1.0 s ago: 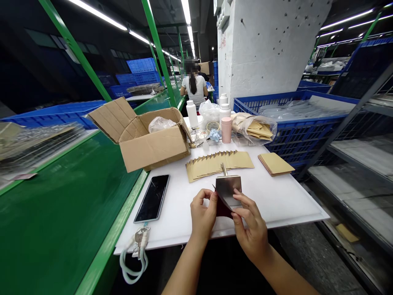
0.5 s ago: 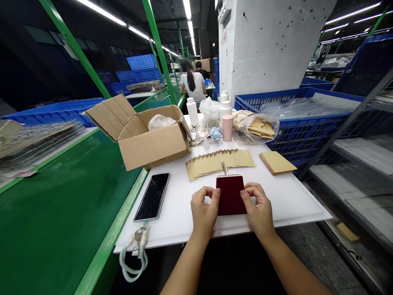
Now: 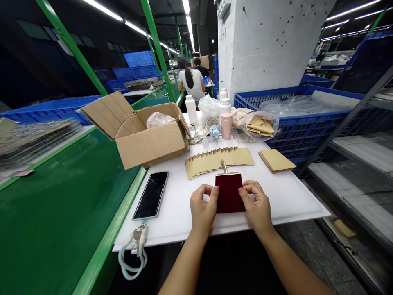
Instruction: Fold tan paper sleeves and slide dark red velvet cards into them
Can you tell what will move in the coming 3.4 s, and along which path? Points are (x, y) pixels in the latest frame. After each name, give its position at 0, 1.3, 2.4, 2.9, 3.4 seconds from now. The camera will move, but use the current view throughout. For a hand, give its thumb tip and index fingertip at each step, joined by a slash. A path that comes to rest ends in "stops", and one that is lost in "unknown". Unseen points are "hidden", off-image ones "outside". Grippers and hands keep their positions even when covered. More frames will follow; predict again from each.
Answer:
left hand: (216, 187)/(215, 194) (216, 185)/(215, 194) (217, 179)/(211, 189) (218, 175)/(223, 174) (232, 174)/(222, 176)

